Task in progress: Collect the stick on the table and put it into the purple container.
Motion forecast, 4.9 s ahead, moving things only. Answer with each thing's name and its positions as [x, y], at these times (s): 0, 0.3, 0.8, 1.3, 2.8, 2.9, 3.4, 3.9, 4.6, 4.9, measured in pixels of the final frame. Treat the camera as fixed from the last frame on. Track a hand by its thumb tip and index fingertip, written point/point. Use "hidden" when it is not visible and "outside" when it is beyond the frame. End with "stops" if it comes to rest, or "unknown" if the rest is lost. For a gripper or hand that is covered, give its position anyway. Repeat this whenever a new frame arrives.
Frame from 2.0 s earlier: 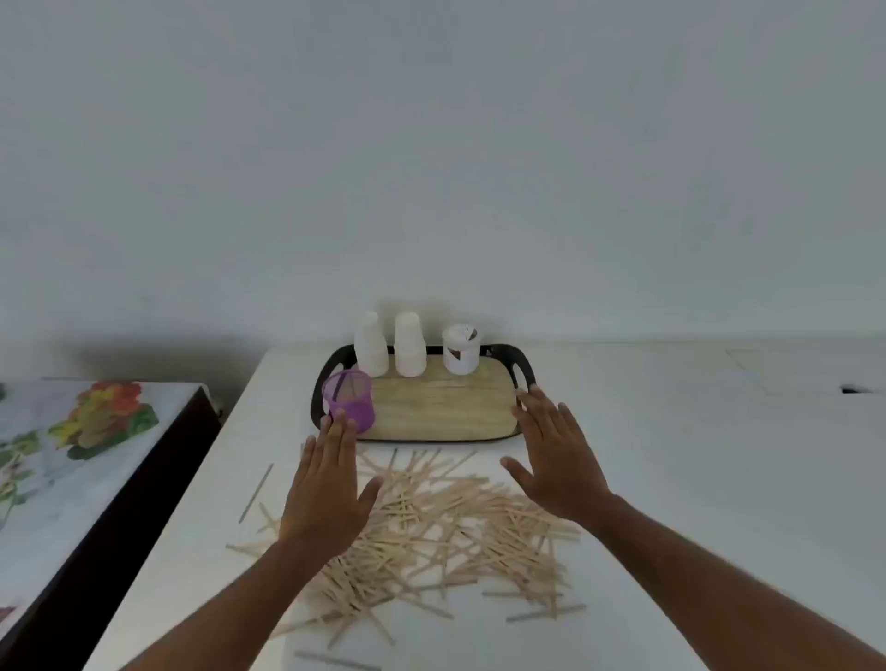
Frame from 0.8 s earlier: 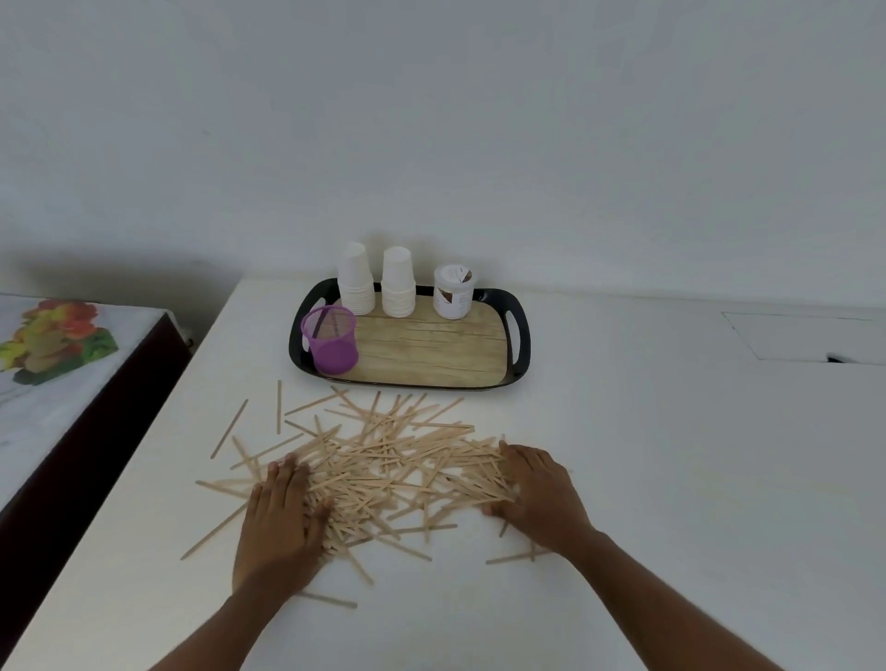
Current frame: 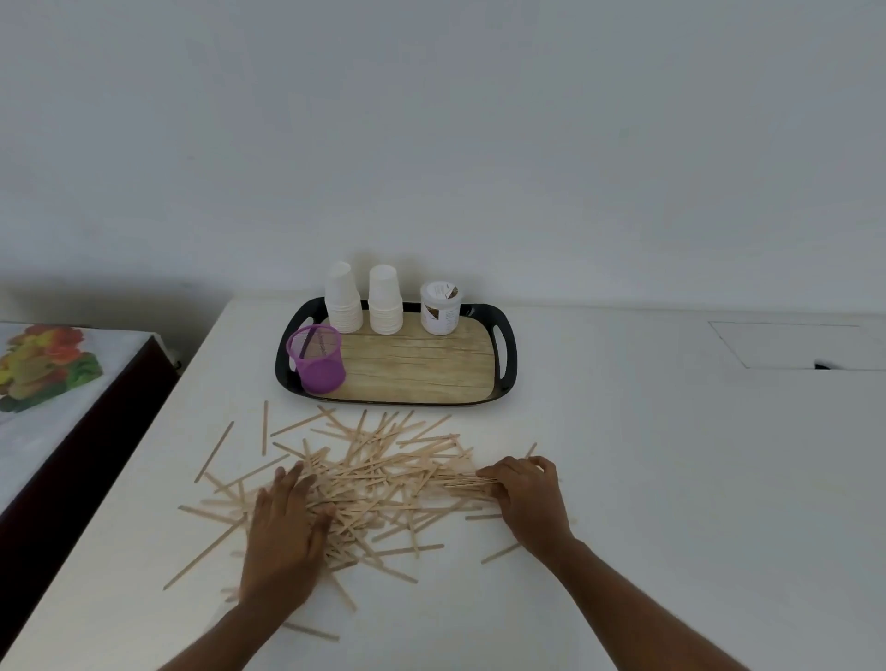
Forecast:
bundle of wooden sticks: [473, 486] [483, 470] [487, 451] [448, 437] [464, 429] [463, 429] [446, 428] [437, 423] [429, 429] [426, 433]
pile of loose wooden sticks: [374, 491] [343, 495] stops
left hand: [326, 506]/[315, 480] [398, 486]/[381, 456] [460, 458]/[433, 437] [455, 426]/[476, 432] [488, 415]/[486, 418] [489, 415]/[485, 414] [444, 397]/[455, 414] [420, 379]/[442, 400] [442, 374]/[450, 429] [398, 361]/[413, 402]
right hand: [497, 490]/[482, 479] [505, 477]/[493, 466] [497, 464]/[491, 449] [458, 447]/[454, 432] [477, 432]/[448, 423] [473, 428]/[445, 420] [460, 431]/[439, 430] [448, 438]/[438, 427] [473, 429]/[425, 425] [435, 436]/[421, 429]

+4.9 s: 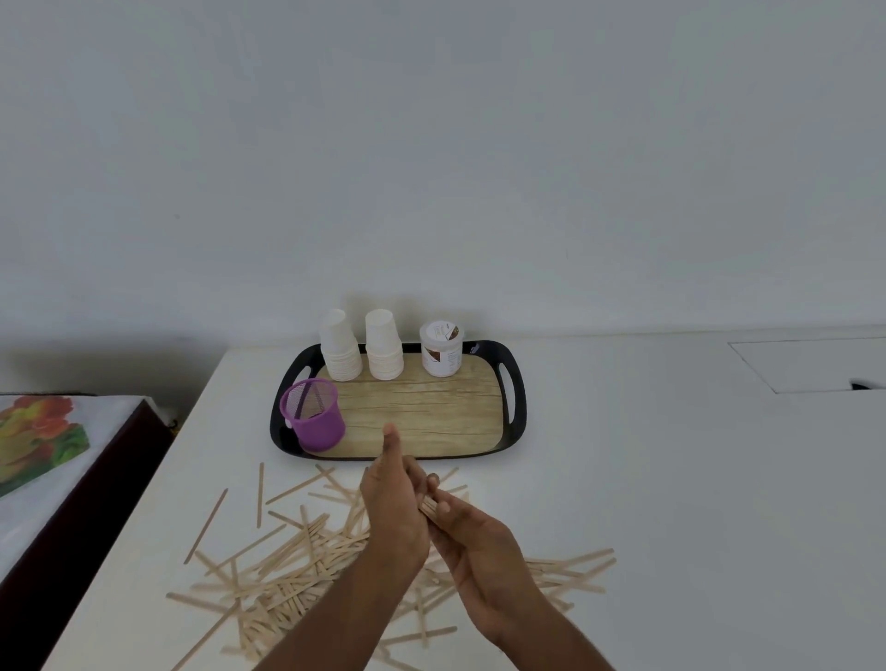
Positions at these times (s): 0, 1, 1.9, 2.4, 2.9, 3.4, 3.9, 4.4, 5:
bundle of wooden sticks: [428, 506] [381, 450] [311, 403] [319, 405] stops
pile of loose wooden sticks: [332, 570] [332, 570] [332, 570] [332, 570] [307, 599] [285, 609] [265, 621] [272, 631] [246, 655]
left hand: [393, 427]/[410, 476] [272, 545]/[251, 517] [274, 557]/[260, 526] [259, 557]/[259, 526] [203, 552]/[179, 528] [240, 582]/[226, 537] [274, 611]/[270, 553] [272, 611]/[269, 557] [270, 615]/[263, 557]
right hand: [438, 511]/[422, 501] [405, 459]/[410, 445] [316, 393]/[312, 392] [326, 474]/[327, 471] [327, 525]/[322, 514] [377, 543]/[381, 514] [297, 662]/[349, 524] [328, 598]/[330, 547] [362, 570]/[335, 563]

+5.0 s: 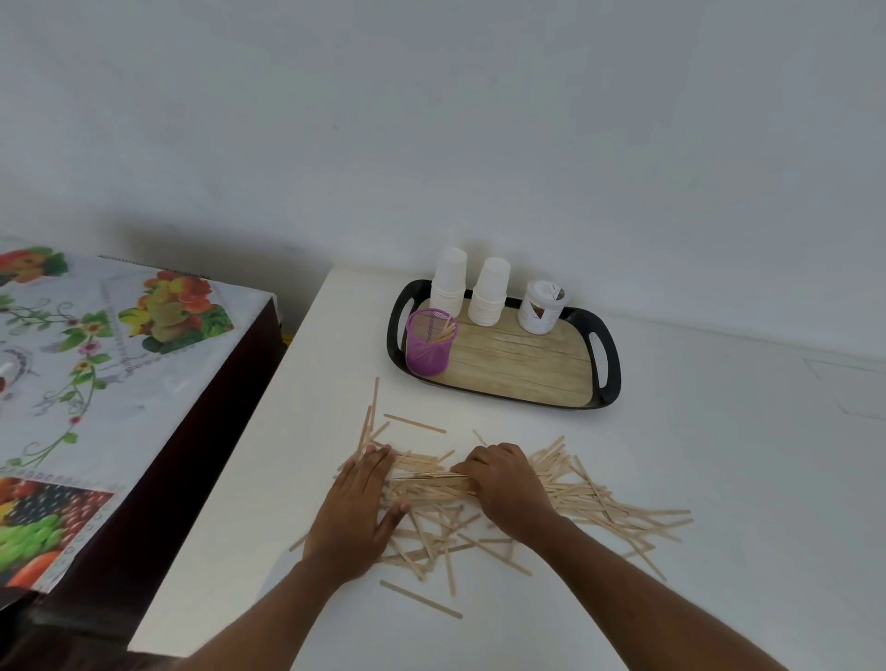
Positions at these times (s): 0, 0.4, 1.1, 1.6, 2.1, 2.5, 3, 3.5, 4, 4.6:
bundle of wooden sticks: [435, 480] [448, 454] [449, 437] [451, 435] [448, 428] [460, 426] [452, 414] [468, 399] [494, 409] [485, 405]
pile of loose wooden sticks: [491, 504] [556, 450] stops
left hand: [406, 498]/[393, 451] [430, 479]/[408, 436] [446, 422]/[461, 423] [443, 425]/[444, 419] [414, 409]/[413, 400] [408, 404]/[416, 406] [453, 401]/[459, 404] [464, 385]/[475, 382] [497, 382]/[508, 388] [504, 373]/[507, 382]
right hand: [476, 480]/[453, 470] [482, 461]/[465, 447] [468, 458]/[453, 437] [485, 456]/[471, 433] [508, 444]/[496, 428] [514, 436]/[503, 419] [473, 426]/[458, 413] [527, 415]/[504, 418] [541, 417]/[490, 407] [515, 403]/[481, 391]

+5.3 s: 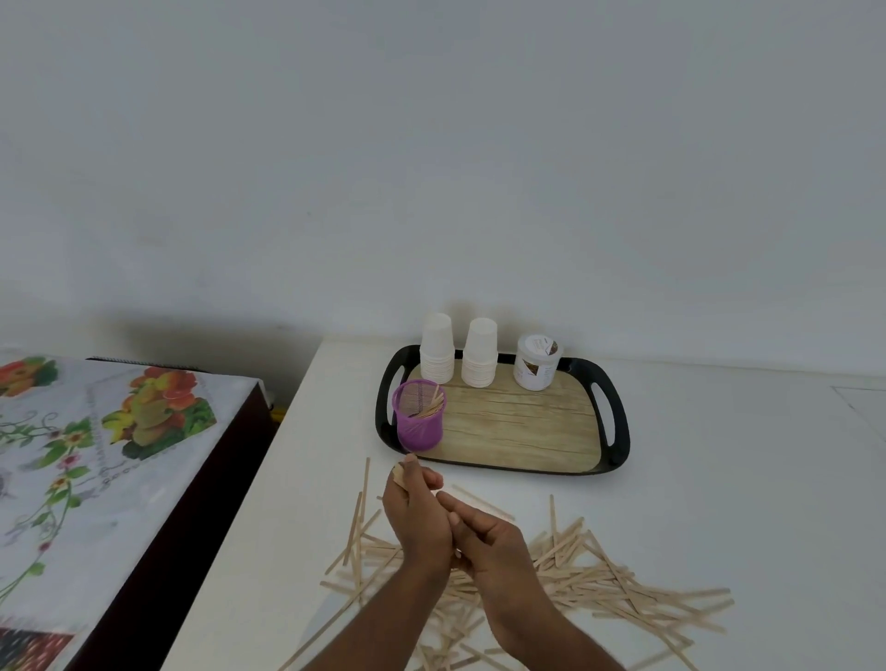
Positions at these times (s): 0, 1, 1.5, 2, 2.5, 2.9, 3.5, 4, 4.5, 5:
bundle of wooden sticks: [432, 502] [438, 509] [433, 512] [430, 507] [438, 389] [419, 400] [429, 406] stops
pile of loose wooden sticks: [547, 581] [547, 581] [547, 581] [547, 581] [547, 581] [547, 581] [547, 581] [483, 595] [480, 597] [504, 595]
left hand: [409, 461]/[433, 484] [371, 471]/[400, 482] [359, 472]/[388, 481] [368, 469]/[400, 477] [315, 523]/[304, 506] [317, 535]/[308, 503] [334, 542]/[319, 504] [370, 571]/[367, 525] [357, 665]/[312, 566] outside/[348, 572]
right hand: [449, 520]/[435, 501] [450, 521]/[440, 487] [442, 531]/[435, 495] [447, 516]/[447, 501] [457, 391]/[453, 387] [431, 386]/[419, 391] [466, 492]/[475, 474] [406, 531]/[402, 503] [358, 535]/[348, 515] [435, 551]/[450, 512]

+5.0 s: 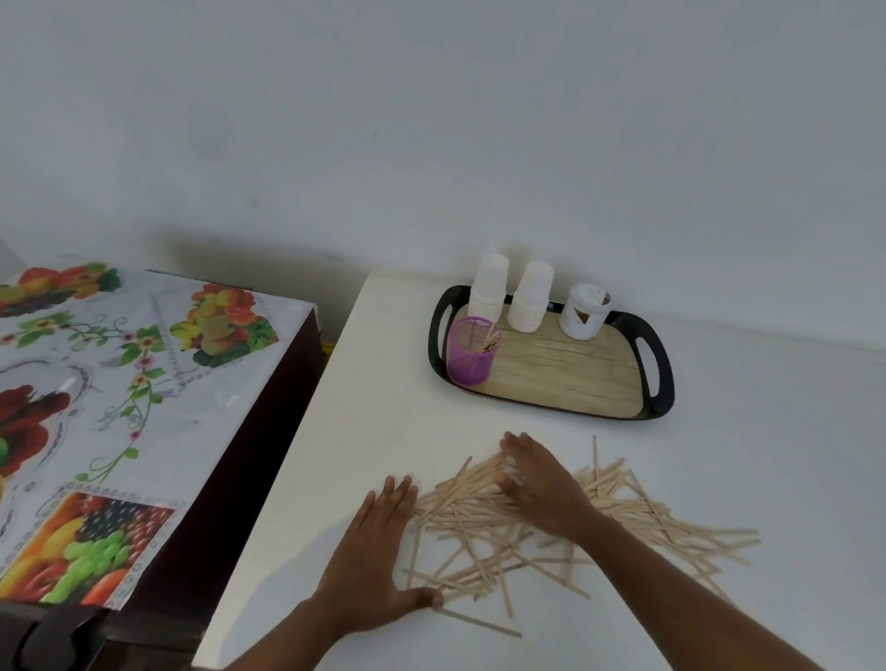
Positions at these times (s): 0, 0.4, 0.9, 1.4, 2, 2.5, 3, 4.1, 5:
bundle of wooden sticks: hidden [468, 520] [469, 531] [470, 524] [468, 499] [466, 477] [493, 425] [511, 449] [500, 462]
pile of loose wooden sticks: [554, 515] [579, 511] [617, 497] stops
left hand: [450, 597]/[412, 482] [468, 623]/[437, 486] [482, 573]/[462, 483] [470, 549]/[459, 508] [461, 513]/[466, 494] [465, 496]/[449, 450] [502, 447]/[472, 418] [518, 445]/[524, 445] [507, 463]/[521, 440]
right hand: [495, 471]/[501, 442] [472, 561]/[486, 468] [485, 581]/[471, 484] [479, 571]/[466, 476] [492, 520]/[479, 497] [504, 496]/[493, 478] [507, 445]/[496, 443] [523, 452]/[529, 437] unknown

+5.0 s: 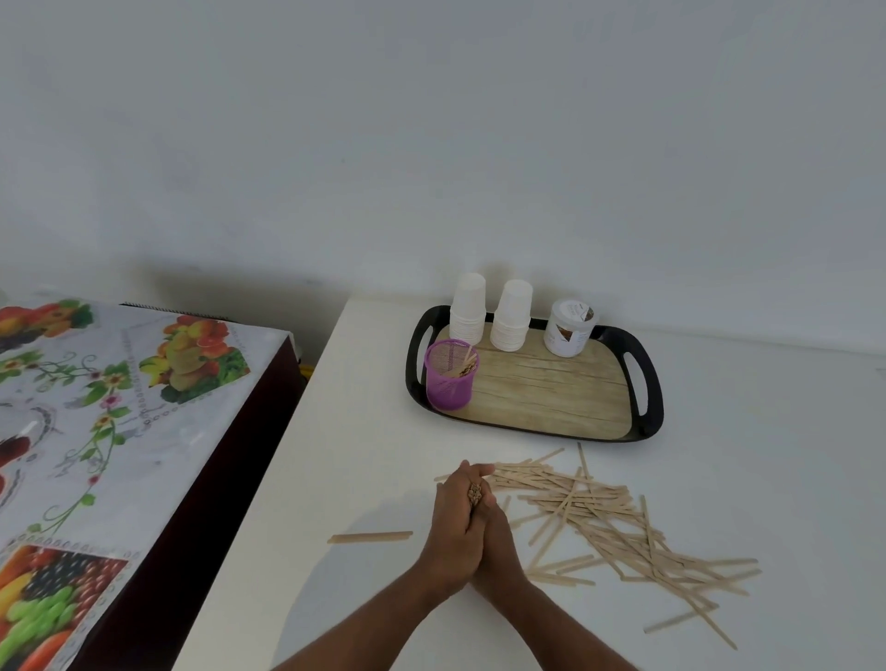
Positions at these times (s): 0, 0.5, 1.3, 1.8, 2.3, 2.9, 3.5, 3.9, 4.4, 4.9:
bundle of wooden sticks: [475, 495] [472, 495] [449, 509] [440, 503] [456, 489] [453, 505] [410, 485] [398, 459] [411, 413] [456, 350]
left hand: [482, 496]/[497, 471] [478, 468]/[501, 480] [423, 473]/[432, 477] [391, 459]/[415, 475] [416, 439]/[431, 457] [417, 450]/[417, 471] [381, 413]/[386, 445] [361, 409]/[383, 433] [360, 388]/[399, 396] [377, 450]/[370, 417]

